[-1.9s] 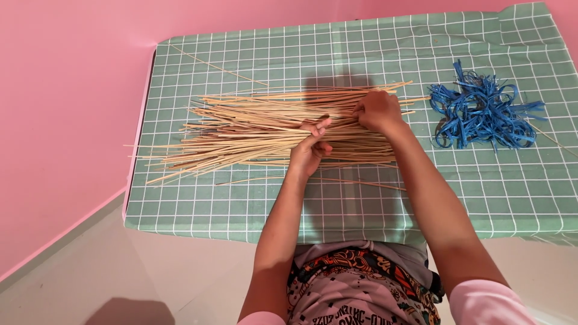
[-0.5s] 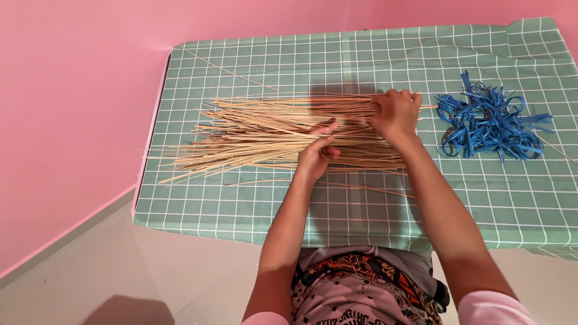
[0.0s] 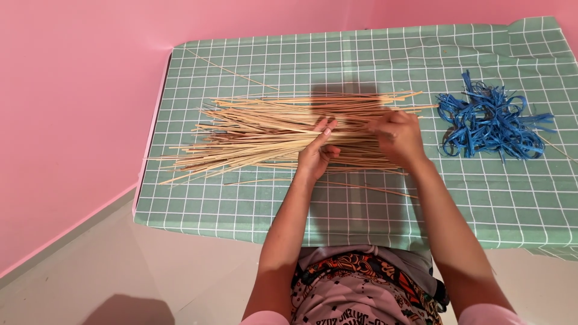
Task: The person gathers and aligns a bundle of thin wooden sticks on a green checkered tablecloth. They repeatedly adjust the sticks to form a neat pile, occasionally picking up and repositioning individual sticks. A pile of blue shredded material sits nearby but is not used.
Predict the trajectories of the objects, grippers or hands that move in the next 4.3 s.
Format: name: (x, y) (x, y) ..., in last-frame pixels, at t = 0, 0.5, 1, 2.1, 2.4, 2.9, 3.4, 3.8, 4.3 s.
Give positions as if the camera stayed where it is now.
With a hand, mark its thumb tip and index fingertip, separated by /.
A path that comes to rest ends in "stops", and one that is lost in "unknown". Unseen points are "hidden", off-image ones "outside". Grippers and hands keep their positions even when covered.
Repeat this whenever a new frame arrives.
right hand: (374, 128)/(367, 130) (365, 118)/(366, 117) (370, 114)/(368, 115) (386, 129)/(368, 130) (388, 113)/(382, 114) (372, 119)/(371, 117) (380, 110)/(377, 109) (380, 122)/(377, 120) (371, 117)/(373, 116)

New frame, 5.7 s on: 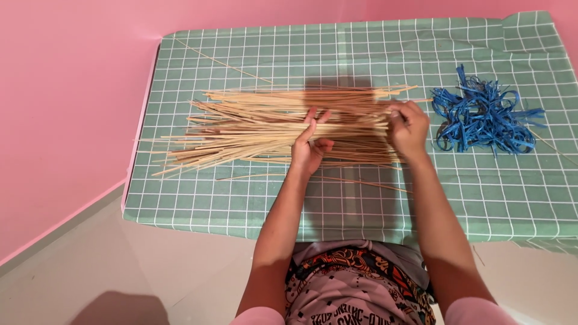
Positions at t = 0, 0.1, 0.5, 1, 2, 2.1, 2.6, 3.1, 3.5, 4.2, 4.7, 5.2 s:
left hand: (312, 121)/(314, 109) (309, 116)/(319, 112) (313, 119)/(318, 115) (287, 121)/(314, 110) (310, 119)/(317, 112) (306, 116)/(318, 119) (308, 118)/(320, 118) (310, 119)/(319, 109) (308, 118)/(315, 107) (307, 117)/(317, 125) (300, 119)/(309, 131) (298, 119)/(308, 132)
right hand: (392, 112)/(386, 109) (384, 120)/(378, 119) (381, 123)/(372, 122) (384, 125)/(372, 123) (385, 114)/(374, 116) (382, 116)/(372, 119) (358, 114)/(358, 109) (380, 88)/(376, 88) (399, 110)/(395, 107) (374, 126)/(370, 117) (357, 140)/(358, 124) (355, 138)/(362, 132)

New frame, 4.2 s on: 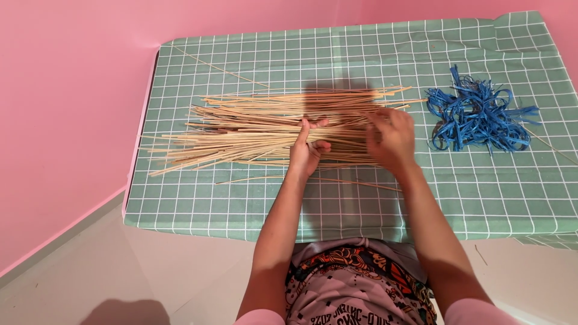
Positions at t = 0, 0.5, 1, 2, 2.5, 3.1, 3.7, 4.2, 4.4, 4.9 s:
left hand: (304, 120)/(314, 128) (297, 121)/(306, 133) (295, 122)/(305, 134) (309, 126)/(312, 111) (307, 124)/(316, 126) (301, 121)/(313, 120) (304, 120)/(308, 110) stops
right hand: (370, 127)/(366, 118) (354, 142)/(355, 125) (352, 139)/(358, 134) (348, 145)/(355, 138) (353, 143)/(358, 138) (351, 107)/(343, 101) (353, 114)/(351, 110) (360, 110)/(360, 109) (358, 111)/(357, 112) (357, 111)/(355, 108)

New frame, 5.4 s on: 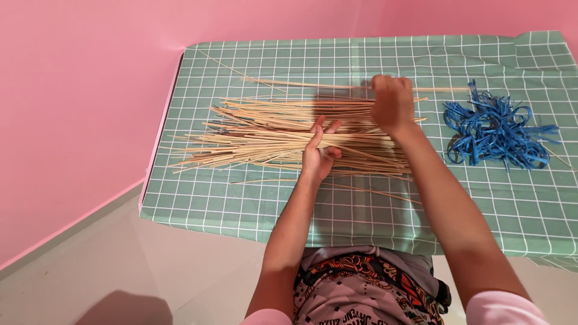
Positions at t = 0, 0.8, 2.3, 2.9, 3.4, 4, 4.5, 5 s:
bundle of thin wooden sticks: (293, 142) (294, 142) (276, 139) (324, 156) (301, 153) (277, 137) stops
left hand: (318, 126)/(322, 117) (313, 125)/(325, 122) (279, 120)/(293, 116) (341, 139)/(350, 148) (326, 127)/(330, 149) (283, 113)/(284, 136) (289, 112)/(290, 136) (300, 112)/(300, 135)
right hand: (384, 100)/(375, 91) (350, 128)/(350, 128) (383, 157)/(385, 153) (433, 108)/(422, 124) (397, 119)/(391, 133) (404, 142)/(439, 116) (393, 152)/(429, 120) (386, 158)/(414, 123)

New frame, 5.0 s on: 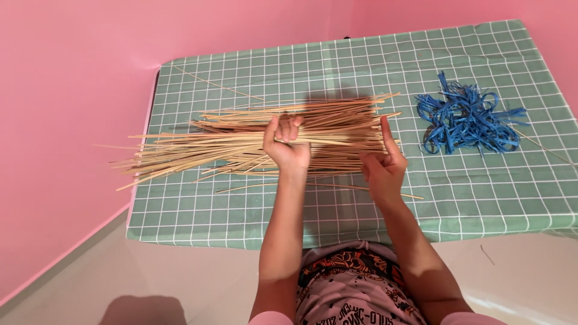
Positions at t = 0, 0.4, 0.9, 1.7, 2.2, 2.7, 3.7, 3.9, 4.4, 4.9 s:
bundle of thin wooden sticks: (257, 144) (260, 142) (266, 137) (264, 139) (249, 141) (241, 142) (263, 140) (269, 143) (278, 143) (285, 158)
left hand: (274, 119)/(276, 141) (275, 117)/(278, 138) (279, 109)/(283, 132) (277, 113)/(282, 130) (251, 115)/(259, 137) (238, 118)/(250, 144) (281, 123)/(282, 143) (283, 126)/(285, 146) (291, 125)/(292, 144) (327, 135)/(323, 149)
right hand: (363, 155)/(385, 119) (371, 152)/(390, 117) (375, 152)/(405, 122) (374, 147)/(404, 115) (372, 136)/(412, 96) (344, 152)/(381, 102) (348, 161)/(395, 121) (347, 163)/(393, 122) (347, 158)/(357, 135) (389, 105)/(380, 128)

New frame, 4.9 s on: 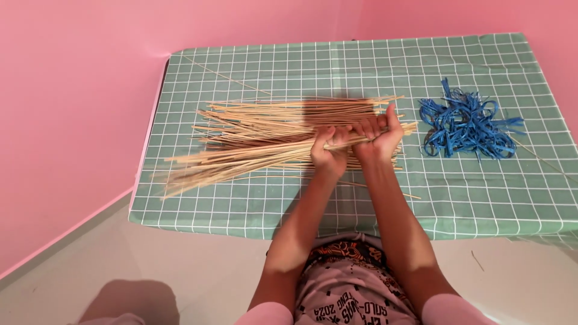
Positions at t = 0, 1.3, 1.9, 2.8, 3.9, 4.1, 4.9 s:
bundle of thin wooden sticks: (291, 151) (295, 145) (296, 142) (293, 141) (287, 143) (285, 144) (302, 146)
left hand: (333, 130)/(329, 144) (313, 135)/(325, 133) (307, 132)/(320, 130) (310, 131)/(326, 126) (314, 128)/(326, 126) (317, 130)/(326, 125) (311, 130)/(317, 142)
right hand: (395, 105)/(385, 127) (381, 122)/(380, 139) (405, 116)/(401, 117) (364, 123)/(359, 121) (368, 132)/(363, 131) (361, 130)/(360, 132) (407, 96)/(393, 97)

